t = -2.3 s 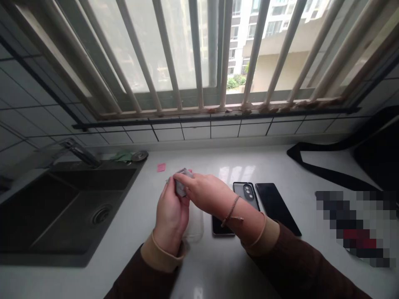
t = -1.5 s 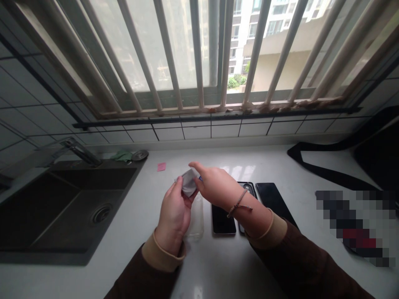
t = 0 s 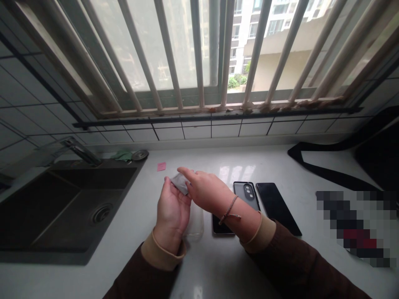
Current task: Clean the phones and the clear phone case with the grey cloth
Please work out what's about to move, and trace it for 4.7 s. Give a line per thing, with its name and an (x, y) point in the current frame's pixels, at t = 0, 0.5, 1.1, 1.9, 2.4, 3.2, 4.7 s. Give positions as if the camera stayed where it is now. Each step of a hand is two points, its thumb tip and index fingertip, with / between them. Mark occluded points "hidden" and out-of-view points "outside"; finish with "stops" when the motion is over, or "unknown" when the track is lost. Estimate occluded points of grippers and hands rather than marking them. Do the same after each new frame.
grey cloth: (180, 183) (184, 184) (193, 184) (196, 186) (195, 186) (202, 189) (202, 170)
small spray bottle: hidden hidden (220, 151) (227, 165) (230, 167) stops
clear phone case: (195, 220) (195, 220) (195, 220) (195, 220) (195, 220) (195, 220) (192, 211)
left hand: (169, 177)/(185, 169) (176, 177)/(187, 172) (192, 179)/(193, 172) (189, 179)/(197, 175) (187, 178)/(197, 175) (196, 178)/(201, 179) (181, 194)/(185, 190)
right hand: (189, 183)/(180, 170) (192, 182)/(183, 172) (215, 155)/(220, 154) (220, 168)/(226, 162) (220, 160)/(229, 152) (199, 177)/(209, 185) (203, 157)/(209, 169)

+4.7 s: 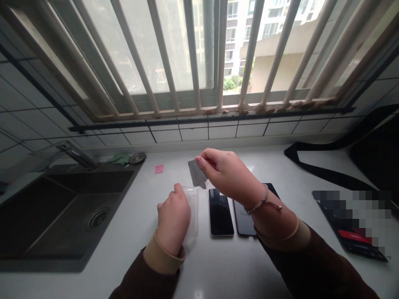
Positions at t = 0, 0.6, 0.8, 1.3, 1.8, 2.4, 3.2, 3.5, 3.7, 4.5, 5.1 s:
grey cloth: (197, 173) (206, 161) (207, 158) (208, 151) hidden hidden (178, 209) (183, 213) (192, 210) hidden hidden
clear phone case: (189, 213) (195, 207) (189, 195) (184, 189) (187, 199) (189, 200) (179, 194) (181, 195) (186, 195) (191, 201) (188, 198)
left hand: (178, 197)/(181, 193) (201, 189)/(205, 186) (183, 179)/(194, 174) (164, 175)/(178, 162) (176, 178)/(192, 170) (175, 178)/(192, 169) (164, 180)/(182, 173) (169, 178)/(186, 172) (174, 178)/(191, 173) (181, 179)/(195, 172) (176, 180)/(189, 171)
right hand: (198, 159)/(204, 171) (210, 142)/(208, 154) (209, 143)/(209, 151) (217, 140)/(207, 144) (185, 186)/(179, 181) (183, 191)/(171, 186) (185, 212)/(185, 211) (193, 216)/(193, 220) (193, 205)/(195, 211) (188, 188)/(184, 186) (184, 193)/(183, 194)

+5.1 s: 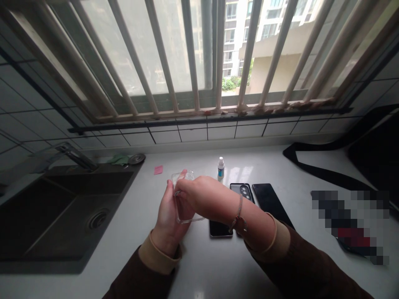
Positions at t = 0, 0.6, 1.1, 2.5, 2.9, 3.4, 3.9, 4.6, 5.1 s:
grey cloth: hidden (188, 215) (185, 173) (194, 157) (184, 184) hidden hidden (183, 203) (190, 175)
clear phone case: (186, 199) (181, 195) (191, 205) (189, 201) (188, 201) (176, 196) (171, 193) (171, 187) (193, 204)
left hand: (174, 181)/(187, 172) (168, 178)/(181, 170) (181, 178)/(194, 175) (178, 177)/(194, 175) (175, 180)/(191, 174) (164, 181)/(181, 175) (158, 181)/(177, 176) (153, 179)/(174, 171) (174, 178)/(191, 172)
right hand: (183, 194)/(182, 194) (191, 213)/(190, 220) (192, 175)/(188, 175) (199, 166)/(192, 163) (192, 201)/(183, 199) (196, 216)/(186, 213) unknown

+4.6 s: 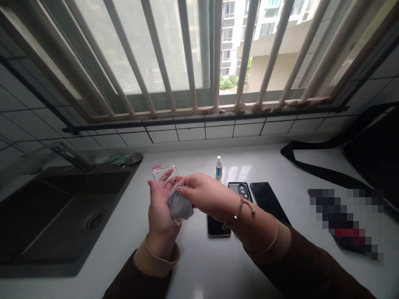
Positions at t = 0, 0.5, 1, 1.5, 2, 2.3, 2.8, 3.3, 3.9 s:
grey cloth: (180, 203) (187, 175) (183, 178) (178, 175) (190, 198) (190, 166) (187, 178) (183, 194) (202, 160)
clear phone case: (168, 188) (190, 204) (183, 191) (187, 193) (184, 190) (193, 194) (172, 188) (184, 185) (196, 201)
left hand: (149, 179)/(171, 170) (170, 178)/(188, 171) (169, 176)/(186, 167) (176, 178)/(189, 168) (171, 177)/(186, 170) (183, 179)/(198, 173) (163, 181)/(174, 173) (186, 180)/(190, 177) (190, 185)/(196, 181)
right hand: (178, 191)/(171, 199) (191, 163)/(184, 165) (186, 168)/(179, 171) (185, 181)/(179, 180) (193, 183)/(190, 189) (201, 172)/(194, 171) (200, 203)/(191, 205) (194, 194)/(188, 195) (209, 166)/(204, 167)

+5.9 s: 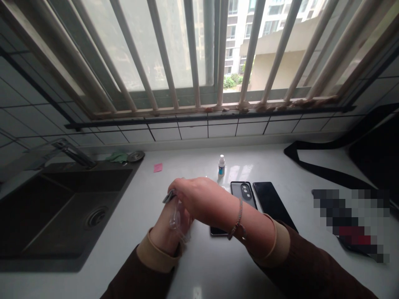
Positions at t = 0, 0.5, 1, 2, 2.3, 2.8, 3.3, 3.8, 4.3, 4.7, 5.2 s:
grey cloth: (169, 197) (156, 233) (171, 205) hidden hidden hidden (172, 219) (194, 153) (176, 205) (193, 223) (202, 164)
clear phone case: (179, 219) hidden hidden (165, 203) (165, 199) (182, 211) (171, 203) (185, 209) (173, 202) (171, 200) (191, 231)
right hand: (180, 196)/(173, 195) (173, 228)/(156, 233) (182, 190)/(172, 199) unknown

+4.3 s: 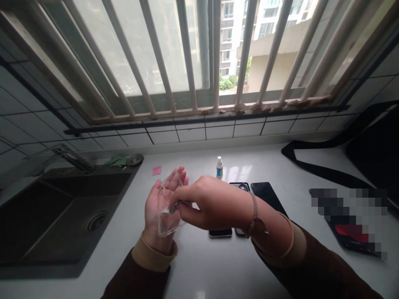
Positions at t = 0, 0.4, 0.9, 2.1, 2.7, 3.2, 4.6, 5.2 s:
grey cloth: (172, 208) (188, 225) (197, 167) (184, 177) (180, 177) (174, 183) (187, 169) (171, 184)
clear phone case: (171, 205) (168, 203) (187, 233) (185, 227) (177, 220) (177, 207) (182, 204) (168, 200)
left hand: (164, 181)/(176, 170) (157, 179)/(170, 167) (189, 185)/(201, 195) (183, 184)/(196, 188) (173, 180)/(182, 175) (165, 180)/(173, 173) (175, 180)/(179, 181) (146, 180)/(159, 176)
right hand: (183, 209)/(175, 210) (197, 216)/(187, 226) (201, 160)/(194, 164) (192, 174)/(183, 179) (189, 175)/(180, 178) (185, 182)/(175, 183) (192, 166)/(184, 167) (179, 183)/(167, 184)

